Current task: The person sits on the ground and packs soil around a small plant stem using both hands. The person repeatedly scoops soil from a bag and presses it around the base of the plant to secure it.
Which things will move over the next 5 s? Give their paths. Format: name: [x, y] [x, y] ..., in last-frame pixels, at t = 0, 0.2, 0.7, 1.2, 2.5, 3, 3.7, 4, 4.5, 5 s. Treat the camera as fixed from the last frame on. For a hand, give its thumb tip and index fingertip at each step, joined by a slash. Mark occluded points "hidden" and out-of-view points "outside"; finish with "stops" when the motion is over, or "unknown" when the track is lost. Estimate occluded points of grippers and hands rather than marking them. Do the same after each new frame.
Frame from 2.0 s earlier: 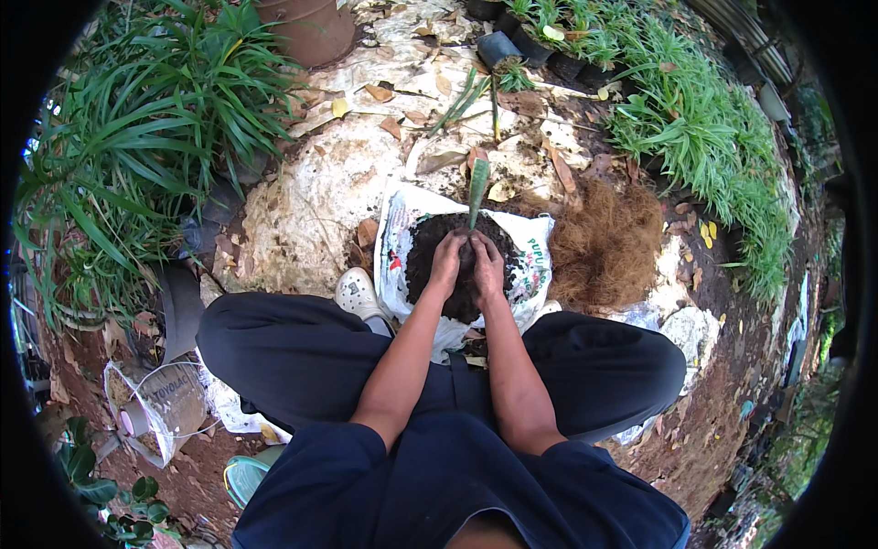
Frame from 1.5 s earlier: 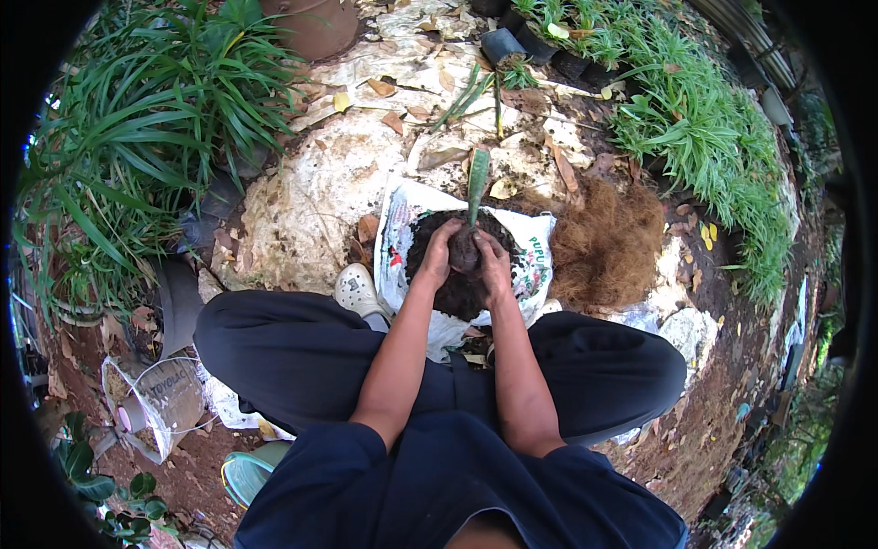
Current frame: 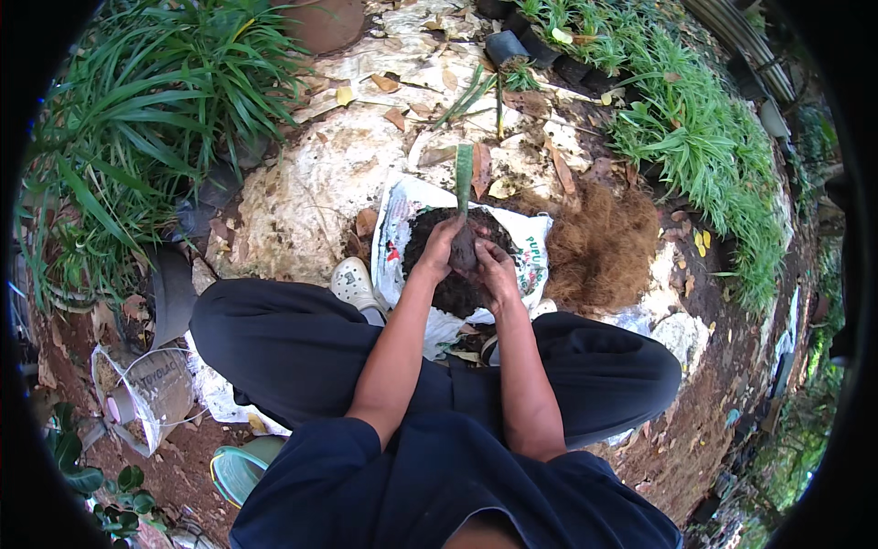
green plant with soil ball: [464, 242] [463, 240] [473, 249] [488, 241] [481, 227] [483, 254] [482, 255] [491, 242] [482, 252] [480, 250]
left hand: [458, 214]/[473, 225] [457, 215]/[470, 227] [471, 219]/[487, 228] [501, 233]/[490, 212] [493, 238]/[487, 219] [488, 252]/[491, 243] [492, 260]/[489, 250] [487, 240]/[492, 228] [493, 258]/[489, 247] [494, 257]/[486, 239]
right hand: [479, 241]/[471, 242] [476, 238]/[471, 242] [476, 239]/[467, 235] [502, 228]/[479, 225] [510, 206]/[473, 217] [514, 236]/[480, 237] [515, 223]/[471, 234] [527, 215]/[479, 223] [511, 225]/[467, 233] [508, 219]/[460, 226]

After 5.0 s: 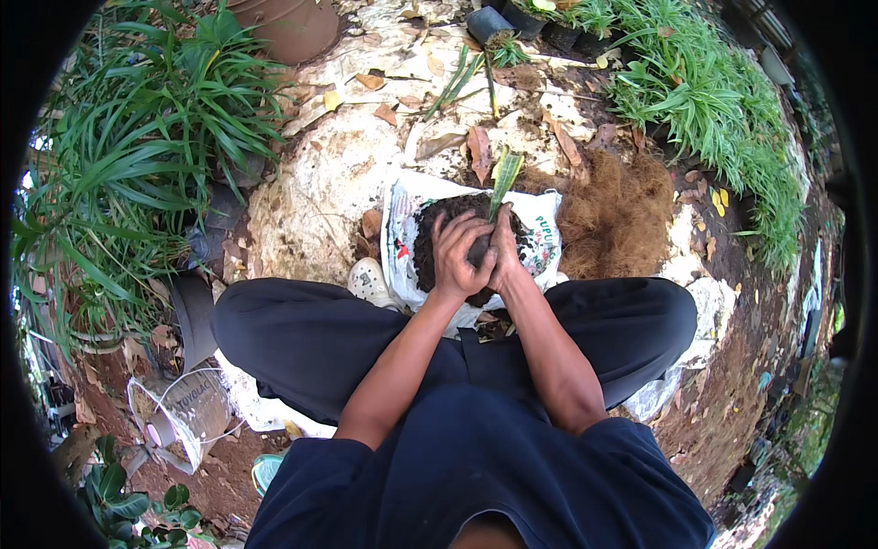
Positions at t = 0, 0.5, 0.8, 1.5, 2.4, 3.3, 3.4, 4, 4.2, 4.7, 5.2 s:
green plant with soil ball: [484, 240] [495, 236] [489, 245] [485, 248] [476, 226] [486, 235] [485, 238] [521, 222] [520, 223] [506, 230] [479, 240]
left hand: [497, 248]/[488, 229] [496, 240]/[498, 224] [493, 247]/[494, 235] [493, 245]/[492, 236] [469, 216]/[474, 209] [490, 229]/[489, 218] [489, 232]/[486, 220] [481, 260]/[470, 220] [478, 272]/[475, 230] [470, 256]/[468, 243] [453, 235]/[460, 240]
right hand: [510, 204]/[463, 216] [526, 197]/[472, 211] [511, 205]/[468, 223] [510, 206]/[467, 222] [514, 194]/[469, 206] [515, 199]/[474, 210] [512, 201]/[473, 213] [534, 199]/[518, 202] [527, 204]/[516, 207] [510, 211]/[507, 210] [470, 227]/[475, 227]

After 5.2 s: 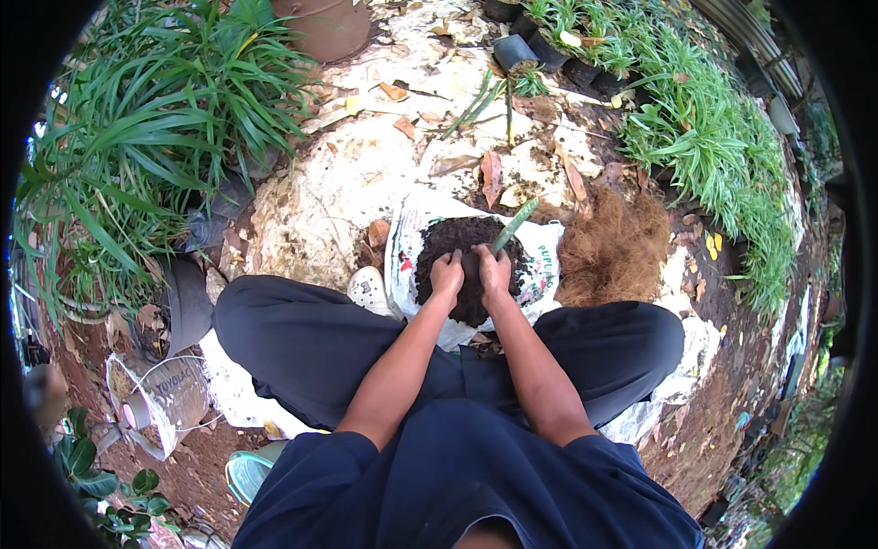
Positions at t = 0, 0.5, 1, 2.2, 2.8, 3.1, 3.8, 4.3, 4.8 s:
green plant with soil ball: [483, 262] [479, 262] [484, 259] [504, 253] [493, 256] [482, 257] stops
left hand: [457, 254]/[462, 260] [460, 248]/[475, 249] [462, 246]/[474, 246] [472, 295]/[463, 256] [462, 270]/[459, 261] [459, 257]/[466, 258] [456, 243]/[468, 249] [462, 244]/[471, 240] [463, 242]/[474, 240]
right hand: [476, 248]/[480, 248] [477, 246]/[483, 244] [480, 243]/[490, 243] [494, 239]/[511, 243] [485, 244]/[498, 243] [481, 246]/[491, 247] [471, 246]/[481, 242] stops

